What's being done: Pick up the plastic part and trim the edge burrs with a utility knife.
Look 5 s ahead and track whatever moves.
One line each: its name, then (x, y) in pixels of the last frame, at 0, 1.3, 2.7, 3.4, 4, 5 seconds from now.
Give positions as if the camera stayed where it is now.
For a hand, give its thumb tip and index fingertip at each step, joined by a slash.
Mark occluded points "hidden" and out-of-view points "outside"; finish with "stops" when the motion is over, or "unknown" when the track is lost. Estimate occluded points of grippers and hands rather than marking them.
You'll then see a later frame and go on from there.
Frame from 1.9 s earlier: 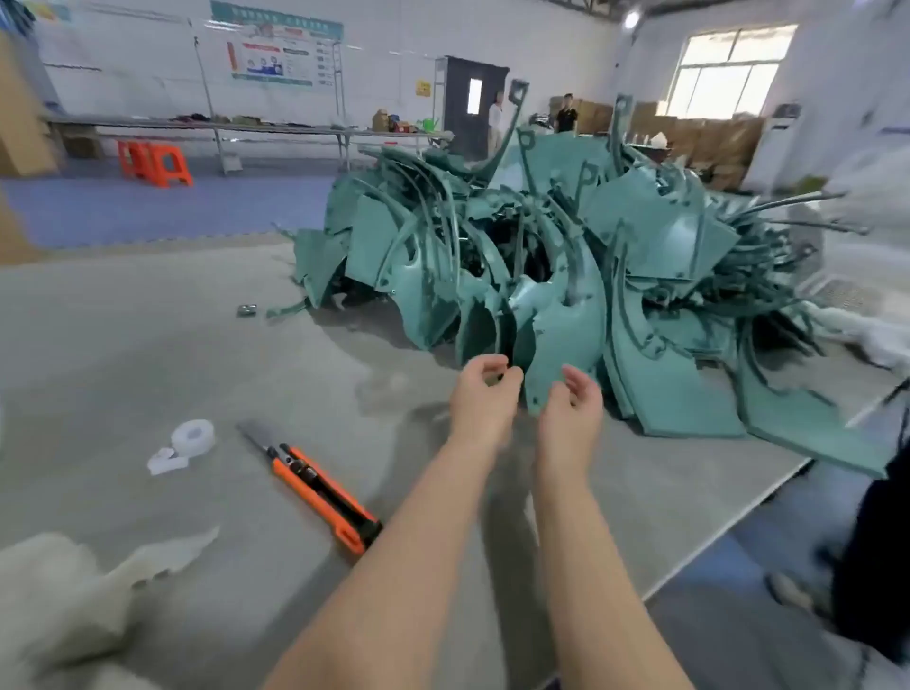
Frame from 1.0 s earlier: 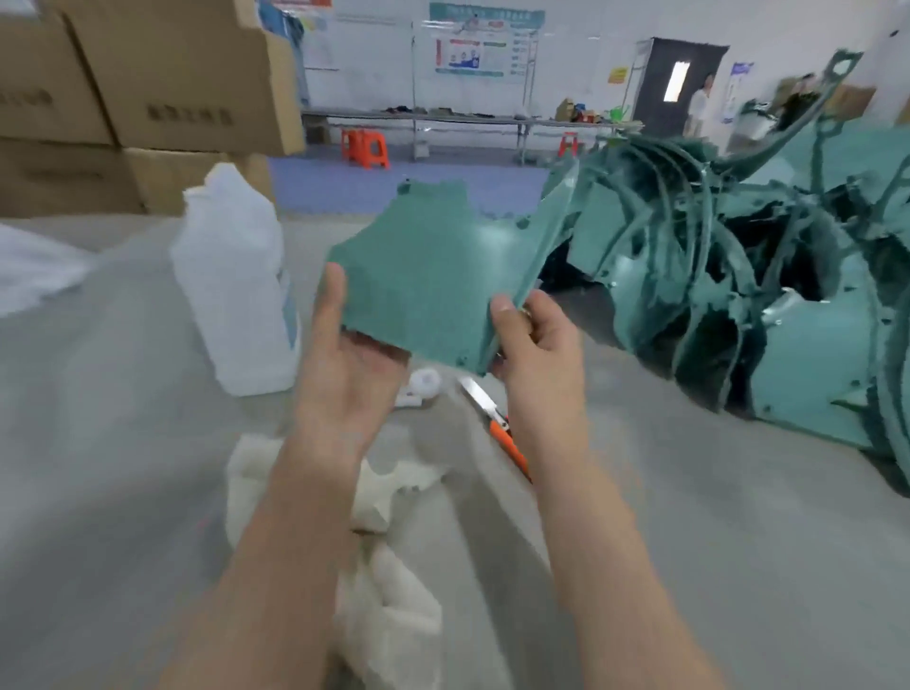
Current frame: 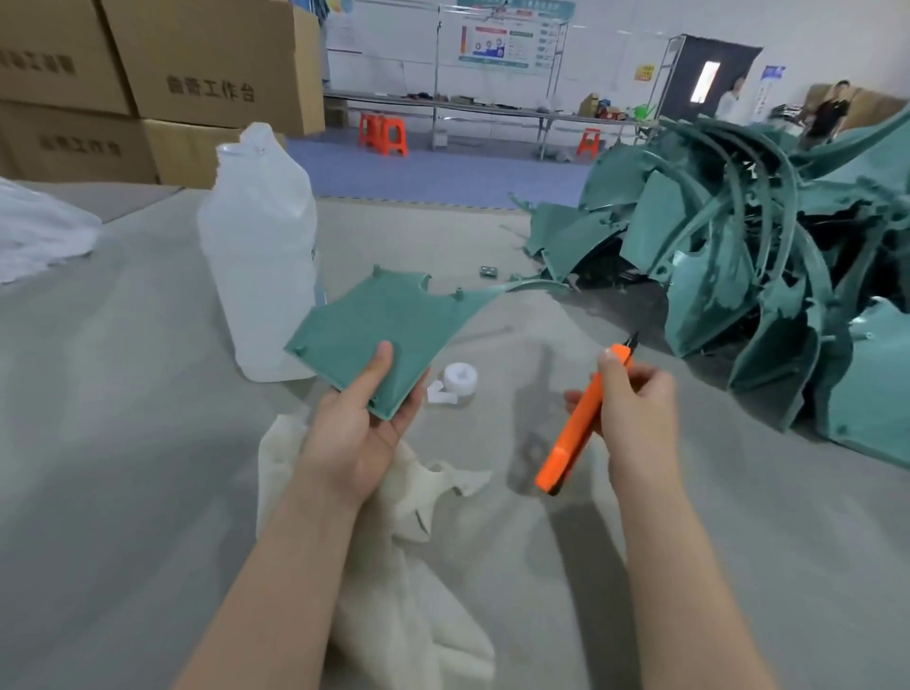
green plastic part with curved arm: (387, 330) (359, 422) (317, 428) (302, 432) (433, 422) (365, 348)
orange utility knife: (586, 415) (614, 413) (531, 379) (542, 418) (596, 417) (593, 409)
left hand: (389, 345)/(391, 326) (535, 365)/(489, 427) (452, 338)/(439, 397) (423, 324)/(440, 334) (377, 321)/(293, 323) (324, 321)/(351, 306)
right hand: (599, 354)/(612, 369) (622, 330)/(604, 350) (503, 355)/(500, 383) (541, 328)/(511, 364) (582, 350)/(595, 365) (599, 337)/(580, 380)

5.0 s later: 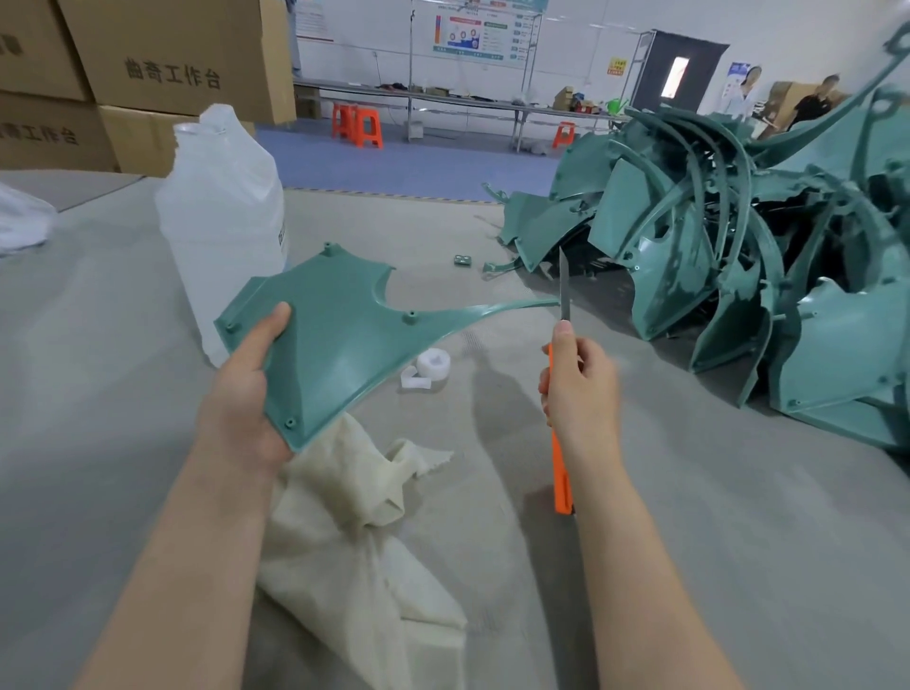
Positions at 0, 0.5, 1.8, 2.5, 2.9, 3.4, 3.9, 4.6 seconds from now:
green plastic part with curved arm: (334, 330) (341, 341) (350, 331) (348, 338) stops
orange utility knife: (560, 387) (526, 372) (549, 376) (533, 378) (500, 373) (472, 374) (460, 374) (463, 379)
left hand: (292, 304)/(320, 289) (300, 310)/(324, 304) (323, 324)/(326, 327) (321, 327)/(326, 329) (322, 329)/(331, 326) (325, 331)/(328, 330) (330, 334)/(335, 331) (326, 330)/(333, 325)
right hand: (566, 318)/(549, 361) (510, 325)/(514, 376) (550, 315)/(539, 347) (521, 316)/(515, 357) (474, 326)/(468, 354) (442, 337)/(438, 359) (429, 346)/(428, 364) (428, 348)/(428, 371)

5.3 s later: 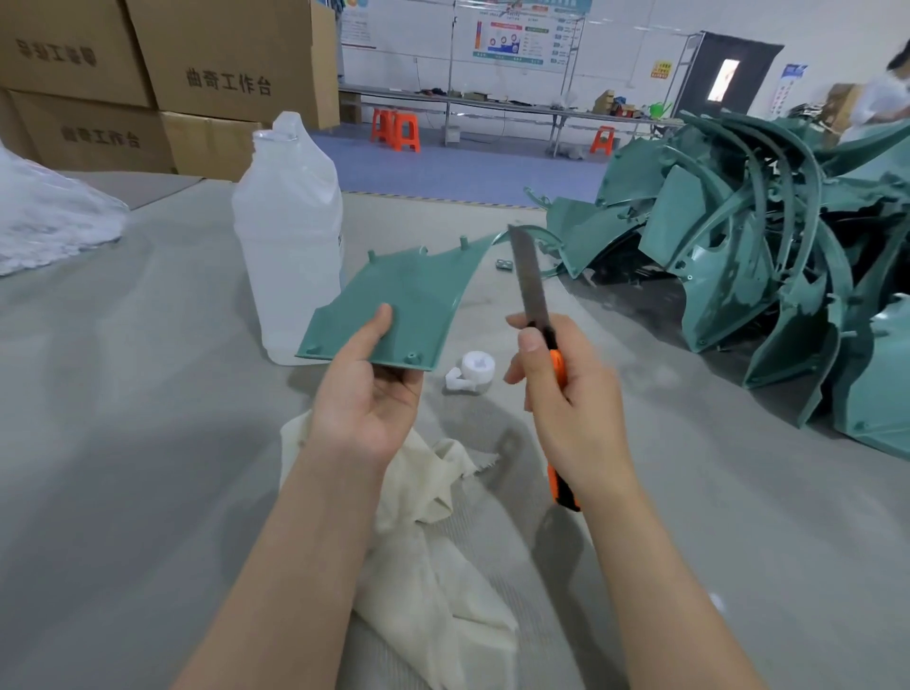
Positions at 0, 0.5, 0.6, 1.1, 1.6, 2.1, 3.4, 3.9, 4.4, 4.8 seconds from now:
green plastic part with curved arm: (409, 299) (411, 301) (414, 298) (433, 309) (435, 313) (452, 313) (435, 333) (411, 320) stops
orange utility knife: (549, 367) (493, 386) (491, 392) (508, 384) (528, 375) (580, 362) (576, 377) (604, 378) (593, 387) (542, 404)
left hand: (398, 305)/(393, 295) (402, 310)/(407, 307) (403, 310)/(410, 311) (423, 321)/(428, 316) (425, 316)/(427, 303) (430, 320)/(430, 302) (412, 351)/(422, 332) (388, 335)/(391, 337) (384, 325)/(379, 330) (390, 330)/(384, 334)
right hand: (524, 328)/(507, 330) (463, 364)/(462, 376) (459, 370)/(460, 387) (479, 357)/(481, 379) (502, 345)/(505, 380) (556, 322)/(566, 377) (583, 324)/(551, 332) (629, 315)/(592, 358) (611, 316)/(590, 372) (532, 328)/(521, 387)

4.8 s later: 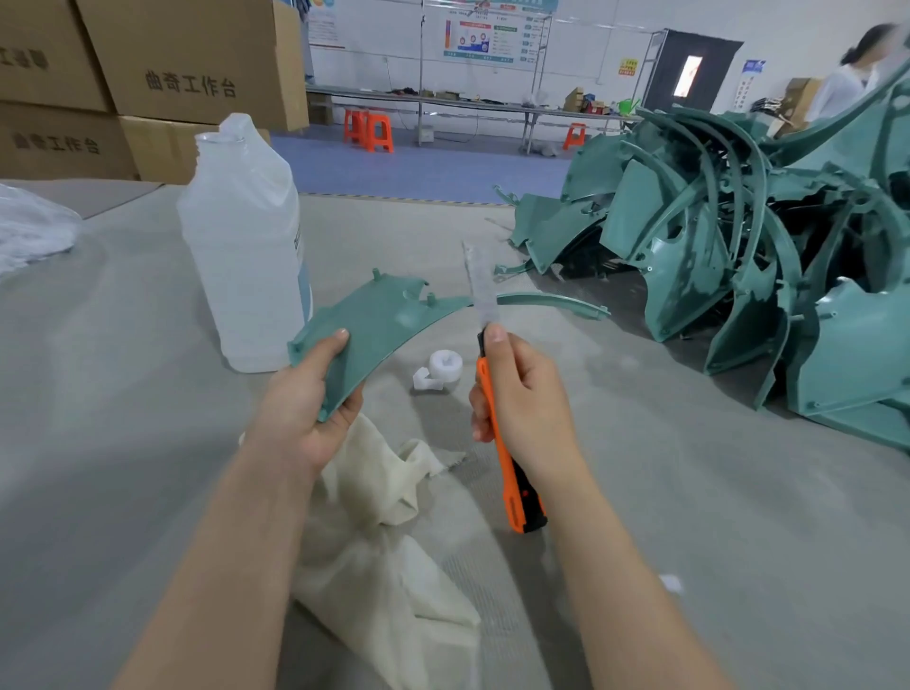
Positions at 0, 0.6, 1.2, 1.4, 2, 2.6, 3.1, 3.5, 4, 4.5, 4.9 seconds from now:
green plastic part with curved arm: (373, 324) (373, 323) (362, 314) (360, 314) (369, 326) (372, 329) (369, 330) (377, 336) (362, 322) (350, 316) (353, 314)
orange utility knife: (500, 398) (489, 393) (533, 387) (532, 387) (467, 401) (469, 404) (475, 415) (465, 424) (512, 405) (505, 422) (539, 372)
left hand: (350, 331)/(344, 336) (348, 329)/(345, 333) (335, 322)/(329, 323) (333, 319)/(327, 323) (345, 329)/(340, 329) (350, 332)/(346, 334) (345, 333)/(337, 335) (361, 339)/(359, 339) (331, 322)/(319, 318) (322, 309)/(305, 301) (324, 310)/(308, 302)
right hand: (489, 324)/(478, 383) (473, 327)/(476, 383) (532, 314)/(519, 372) (529, 315)/(518, 374) (440, 348)/(448, 399) (442, 348)/(454, 401) (442, 354)/(455, 403) (425, 365)/(444, 415) (505, 327)/(482, 375) (475, 343)/(466, 398) (501, 320)/(505, 341)

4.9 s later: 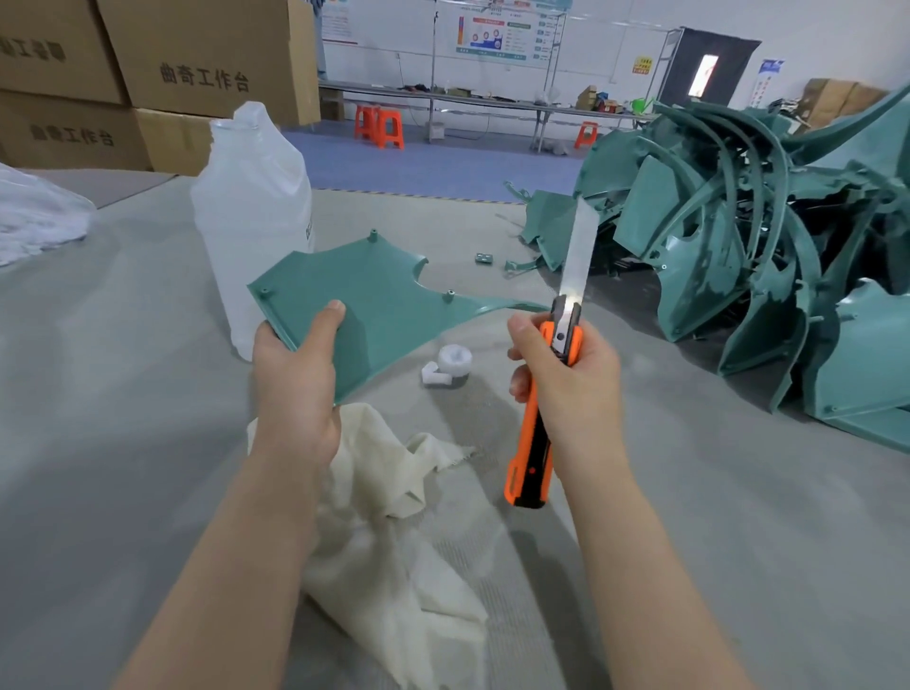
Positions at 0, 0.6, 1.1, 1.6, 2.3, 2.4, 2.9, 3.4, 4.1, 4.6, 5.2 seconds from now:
green plastic part with curved arm: (364, 306) (402, 297) (363, 295) (400, 305) (407, 320) (406, 320) (401, 321) (397, 322) (393, 316) (378, 309) (392, 287)
orange utility knife: (552, 367) (558, 378) (609, 381) (510, 379) (501, 393) (501, 393) (501, 401) (502, 407) (503, 397) (521, 368) (527, 378)
left hand: (334, 300)/(319, 293) (380, 291)/(354, 279) (335, 286)/(316, 284) (378, 323)/(379, 320) (391, 332)/(394, 333) (390, 333)/(392, 334) (378, 332)/(380, 330) (375, 334)/(375, 334) (370, 328)/(368, 328) (347, 310)/(342, 307) (378, 289)/(346, 285)
right hand: (513, 314)/(517, 336) (533, 329)/(527, 348) (593, 325)/(596, 339) (496, 317)/(496, 370) (477, 332)/(496, 387) (476, 333)/(497, 387) (471, 340)/(489, 395) (470, 342)/(495, 397) (481, 330)/(499, 392) (474, 326)/(488, 362) (490, 337)/(479, 367)

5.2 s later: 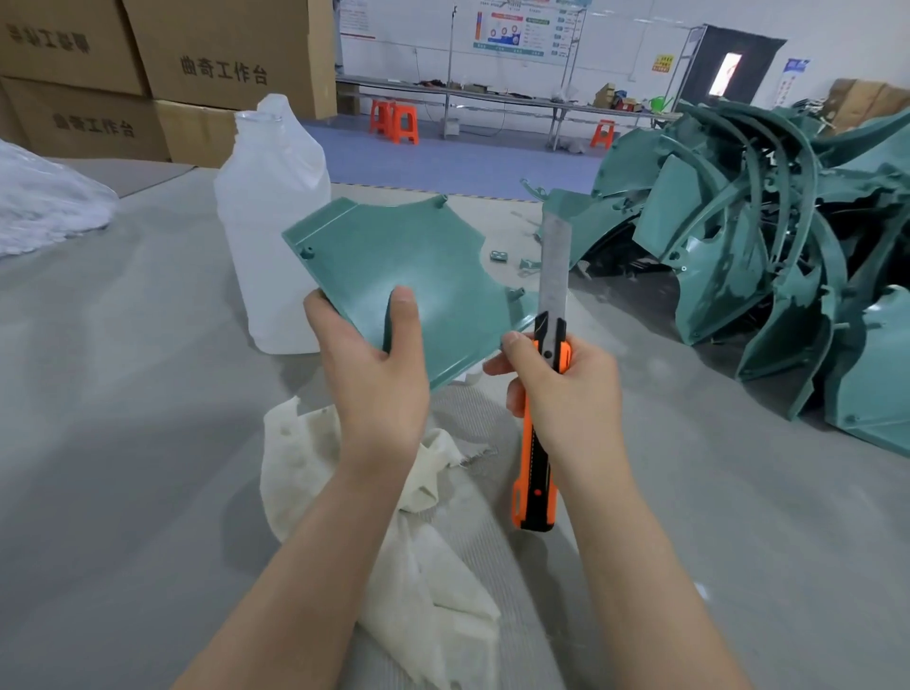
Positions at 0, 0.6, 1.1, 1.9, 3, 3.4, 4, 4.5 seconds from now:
green plastic part with curved arm: (412, 282) (391, 289) (426, 302) (436, 310) (411, 305) (406, 308) (412, 312) (435, 327)
orange utility knife: (545, 377) (587, 379) (532, 381) (521, 392) (517, 365) (472, 383) (474, 391) (524, 369)
left hand: (398, 284)/(367, 279) (364, 292)/(354, 288) (400, 316)/(401, 314) (412, 330)/(415, 323) (389, 323)/(394, 314) (386, 327)/(395, 314) (399, 328)/(402, 318) (421, 336)/(432, 330)
right hand: (508, 335)/(496, 364) (551, 337)/(554, 358) (524, 313)/(523, 373) (508, 320)/(505, 384) (495, 351)/(483, 313) (443, 367)/(441, 363) (429, 374)/(437, 374) (486, 343)/(488, 357)

